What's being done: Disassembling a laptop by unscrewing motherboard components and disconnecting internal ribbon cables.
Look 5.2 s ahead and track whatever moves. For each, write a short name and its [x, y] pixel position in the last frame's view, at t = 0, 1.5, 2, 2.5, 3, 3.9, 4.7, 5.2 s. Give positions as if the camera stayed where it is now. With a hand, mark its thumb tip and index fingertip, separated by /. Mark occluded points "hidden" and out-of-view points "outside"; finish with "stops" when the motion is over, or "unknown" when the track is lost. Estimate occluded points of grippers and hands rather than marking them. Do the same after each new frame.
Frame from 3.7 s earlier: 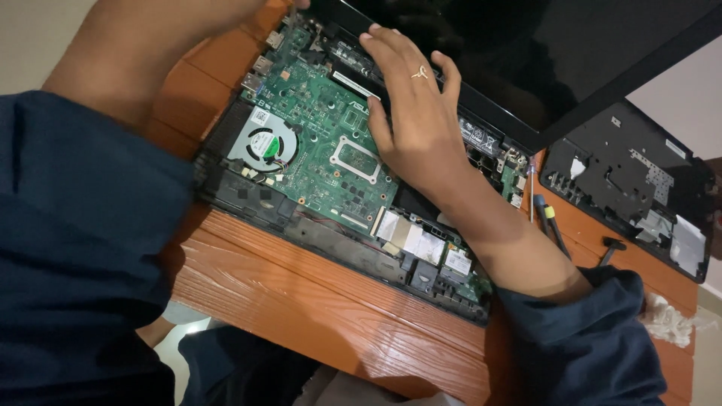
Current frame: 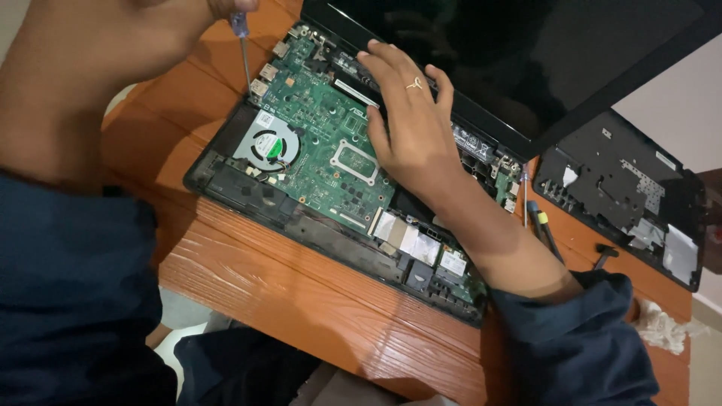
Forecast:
screwdriver with clear purple handle: hidden hidden [258, 22] [262, 41] [266, 56] [285, 60] [290, 64] [296, 49]
right hand: [378, 110]/[362, 59] [376, 110]/[360, 59] [376, 108]/[359, 60] [375, 109]/[358, 62] [374, 111]/[357, 61] [374, 111]/[356, 66] [372, 111]/[353, 73] [327, 155]/[309, 122]

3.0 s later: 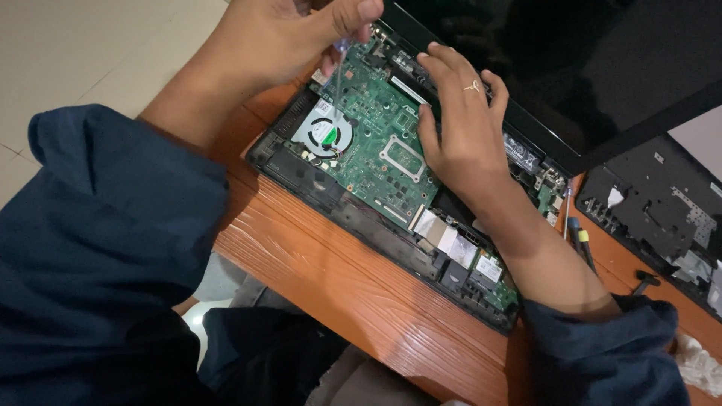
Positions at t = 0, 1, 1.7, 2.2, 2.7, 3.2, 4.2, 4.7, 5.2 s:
screwdriver with clear purple handle: [342, 45] [358, 51] [364, 55] [368, 42] [367, 56] [379, 30] [346, 102] [342, 115] [339, 117]
left hand: [372, 16]/[369, 29] [384, 37]/[376, 49] [386, 36]/[377, 56] [375, 23]/[371, 35] [385, 66]/[360, 89] [390, 37]/[375, 70] [365, 52]/[401, 69] [363, 75]/[385, 87] [368, 89]/[386, 97]
right hand: [427, 109]/[419, 60] [427, 110]/[418, 64] [425, 109]/[413, 71] [380, 147]/[367, 113] [381, 161]/[360, 120] [390, 125]/[394, 72] [325, 122]/[314, 120] [326, 132]/[315, 130] [325, 135]/[314, 131]

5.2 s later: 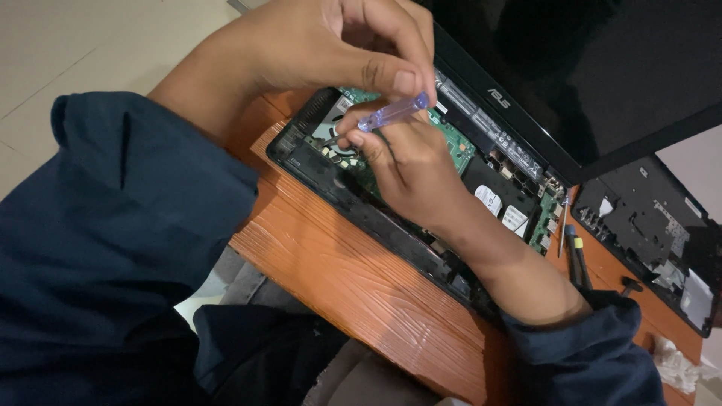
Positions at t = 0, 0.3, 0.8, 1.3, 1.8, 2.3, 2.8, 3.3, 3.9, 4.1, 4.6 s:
screwdriver with clear purple handle: [378, 118] [375, 116] [354, 103] [367, 114] [370, 116] [371, 120] [369, 108] [367, 102] [371, 98] [374, 102] [379, 104]
left hand: [416, 92]/[428, 101] [415, 91]/[419, 104] [395, 90]/[394, 77] [420, 107]/[425, 88] [414, 122]/[422, 93] [417, 130]/[422, 99] [437, 111]/[417, 76] [444, 88]/[402, 54] [447, 88]/[408, 58] [451, 96]/[413, 63] [449, 96]/[429, 79]
right hand: [361, 135]/[345, 130] [353, 133]/[345, 131] [356, 121]/[347, 115] [373, 121]/[361, 127] [378, 124]/[367, 124] [377, 125]/[372, 122] [369, 125]/[369, 130] [364, 126]/[359, 127] [353, 133]/[340, 123] [351, 130]/[341, 127] [358, 126]/[352, 132]

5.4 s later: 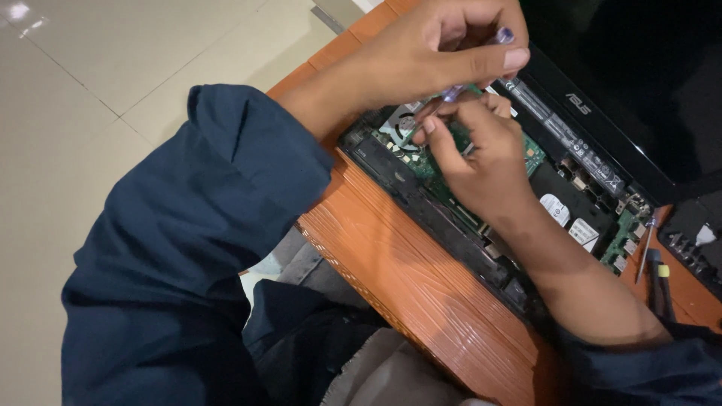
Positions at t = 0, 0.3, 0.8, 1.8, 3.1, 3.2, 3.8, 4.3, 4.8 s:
screwdriver with clear purple handle: [455, 91] [468, 87] [457, 97] [454, 120] [471, 172] [470, 172] [469, 170] [462, 179] [464, 178]
left hand: [518, 62]/[512, 70] [485, 49]/[497, 47] [388, 152]/[400, 148] [378, 136]/[377, 144] [374, 133]/[382, 141] [372, 138]/[383, 140] [375, 133]/[375, 148] [365, 138]/[384, 135] [366, 134]/[380, 136]
right hand: [430, 119]/[423, 124] [434, 116]/[426, 120] [425, 128]/[421, 131] [415, 141]/[415, 133] [421, 154]/[433, 161] [421, 154]/[434, 161] [419, 154]/[436, 165] [419, 152]/[427, 163] [419, 154]/[427, 163]

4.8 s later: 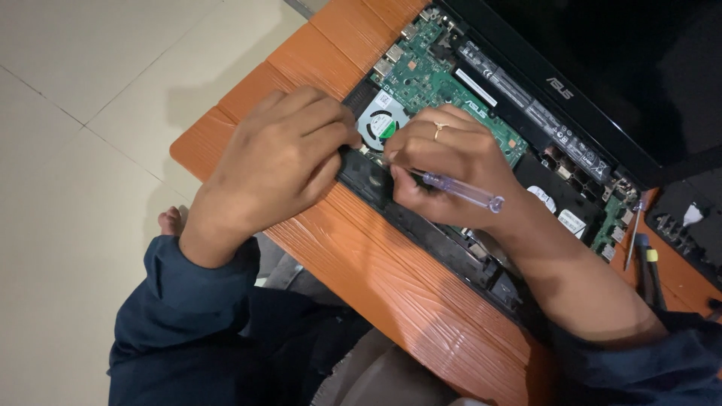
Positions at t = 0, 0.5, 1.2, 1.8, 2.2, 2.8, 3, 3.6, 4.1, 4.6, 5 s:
screwdriver with clear purple handle: [442, 183] [439, 192] [446, 177] [437, 191] [461, 146] [483, 123] [471, 135] [479, 125] [469, 140] stops
left hand: [335, 140]/[350, 142] [333, 142]/[352, 145] [331, 143]/[353, 144] [330, 142]/[354, 148] [329, 148]/[364, 141] [337, 153]/[377, 148] [337, 155]/[380, 143] [341, 156]/[376, 145] stops
right hand: [393, 160]/[402, 169] [385, 163]/[398, 178] [389, 159]/[410, 173] [384, 168]/[398, 179] [404, 145]/[405, 157] [419, 142]/[427, 149] [410, 147]/[415, 157] [419, 138]/[422, 143] [407, 147]/[420, 158] [409, 146]/[410, 154] [409, 145]/[409, 154]

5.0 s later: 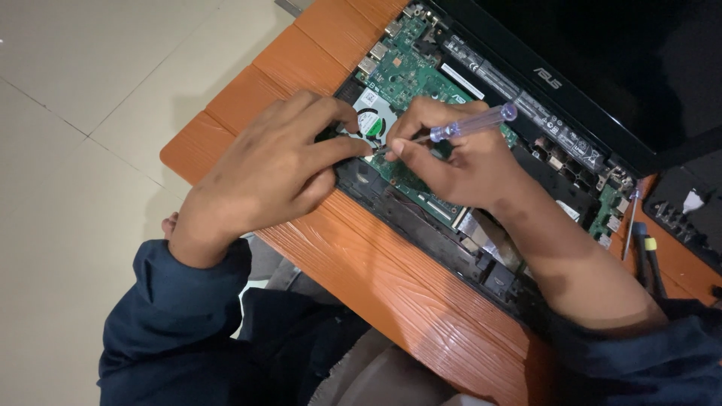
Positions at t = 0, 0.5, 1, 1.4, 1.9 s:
screwdriver with clear purple handle: [452, 131] [448, 142] [532, 82] outside outside
left hand: [329, 157]/[361, 146] [330, 156]/[363, 148] [322, 155]/[369, 131] [355, 145]/[371, 141] [508, 160]/[490, 168]
right hand: [391, 141]/[393, 150] [391, 145]/[392, 159] [440, 98]/[449, 104] outside outside

